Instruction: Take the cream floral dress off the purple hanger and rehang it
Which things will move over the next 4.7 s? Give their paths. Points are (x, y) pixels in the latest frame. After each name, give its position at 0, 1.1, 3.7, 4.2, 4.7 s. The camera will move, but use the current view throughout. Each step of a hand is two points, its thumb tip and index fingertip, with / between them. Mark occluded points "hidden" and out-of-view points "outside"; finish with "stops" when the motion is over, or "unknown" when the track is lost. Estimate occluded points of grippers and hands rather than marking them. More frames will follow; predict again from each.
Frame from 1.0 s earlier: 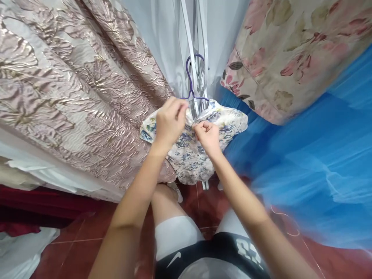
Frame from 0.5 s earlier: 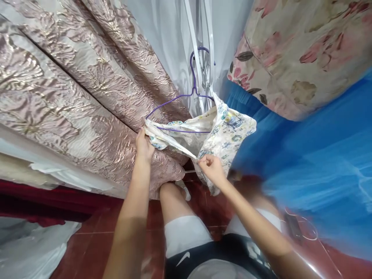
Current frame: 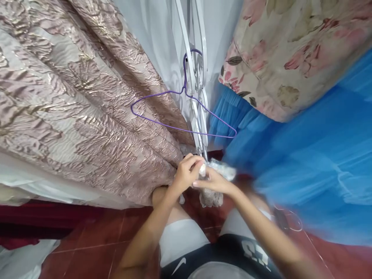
cream dress with blue flowers: (213, 182) (207, 152) (193, 172) (196, 165) (197, 162)
purple wire hanger: (184, 105) (184, 105) hidden hidden (207, 99)
left hand: (200, 161)/(201, 163) (155, 157)/(157, 154) unknown
right hand: (193, 184)/(194, 177) (217, 109)/(218, 111) (208, 198)/(200, 193) (215, 195)/(208, 195) (211, 176)/(210, 175)

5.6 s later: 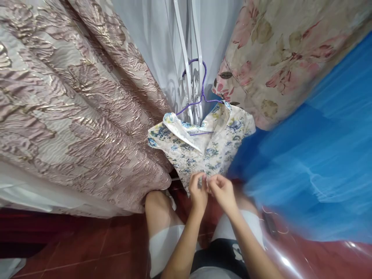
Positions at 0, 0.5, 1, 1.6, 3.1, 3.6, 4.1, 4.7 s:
cream dress with blue flowers: (201, 153) (199, 147) (199, 146) (198, 158) (200, 152) (210, 159) (227, 182) (205, 203)
left hand: (204, 177)/(206, 176) (196, 180)/(194, 177) (198, 177)/(197, 170) (206, 190)/(207, 194) (149, 107)/(150, 114) (174, 158)/(176, 160) (222, 164)/(223, 169) (214, 167)/(214, 169)
right hand: (208, 177)/(210, 186) (199, 153)/(200, 156) (202, 165)/(204, 168) (211, 169)/(210, 173) (207, 162)/(209, 165) (209, 177)/(211, 180) unknown

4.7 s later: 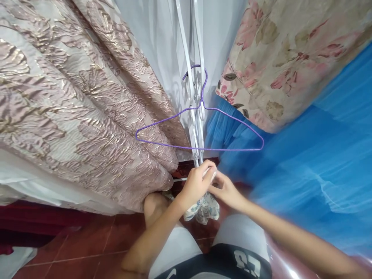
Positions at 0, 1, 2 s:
cream dress with blue flowers: (205, 206) (199, 217) (188, 162)
left hand: (215, 169)/(215, 172) (185, 180)/(188, 184) (155, 119)/(161, 115)
right hand: (205, 186)/(206, 179) (204, 224)/(195, 211) (217, 164)/(205, 154)

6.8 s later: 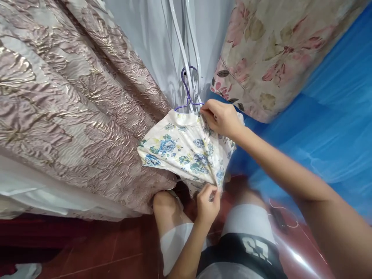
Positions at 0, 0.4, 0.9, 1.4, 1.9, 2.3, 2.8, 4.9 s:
cream dress with blue flowers: (189, 153) (203, 151) (201, 146) (200, 153) (210, 192) (227, 185) (212, 156) (193, 170)
purple wire hanger: (189, 105) (189, 105) (189, 105) (189, 105) (189, 105) (189, 105) (189, 105) (219, 110)
left hand: (217, 190)/(218, 197) (192, 132)/(193, 122) (168, 100)/(169, 104) (135, 143)/(138, 146) (206, 162)/(209, 164) (204, 187)/(200, 190) (172, 159)/(174, 160) (237, 114)/(238, 116)
right hand: (202, 115)/(202, 118) (205, 123)/(206, 126) (199, 153)/(202, 158) (201, 174)/(204, 178) (207, 191)/(203, 181) (239, 153)/(240, 154) (215, 104)/(221, 106) unknown

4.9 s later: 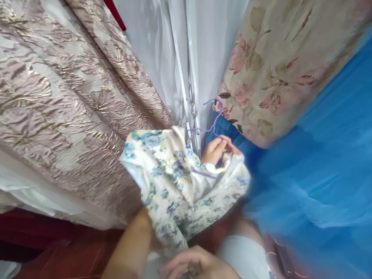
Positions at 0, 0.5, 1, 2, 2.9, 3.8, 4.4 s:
cream dress with blue flowers: (180, 190) (172, 186) (187, 173) (194, 169) (193, 169) (194, 162) (219, 177)
purple wire hanger: (210, 133) (186, 128) (191, 132) stops
left hand: (230, 139)/(234, 140) (209, 130)/(218, 128) (153, 170)/(164, 168) (201, 198)/(204, 198) (194, 187)/(194, 184) (135, 135)/(136, 138) (201, 182)/(205, 183)

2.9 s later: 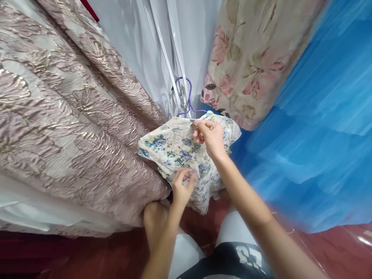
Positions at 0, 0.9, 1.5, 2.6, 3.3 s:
cream dress with blue flowers: (191, 155) (190, 151) (214, 161) (219, 182) (187, 156)
left hand: (193, 173)/(193, 171) (126, 132)/(128, 136) (200, 166)/(203, 167) (168, 184)/(166, 189) (150, 132)/(154, 129)
right hand: (195, 121)/(194, 127) (191, 162)/(192, 165) (211, 174)/(213, 178) (243, 139)/(238, 143) (210, 143)/(216, 144)

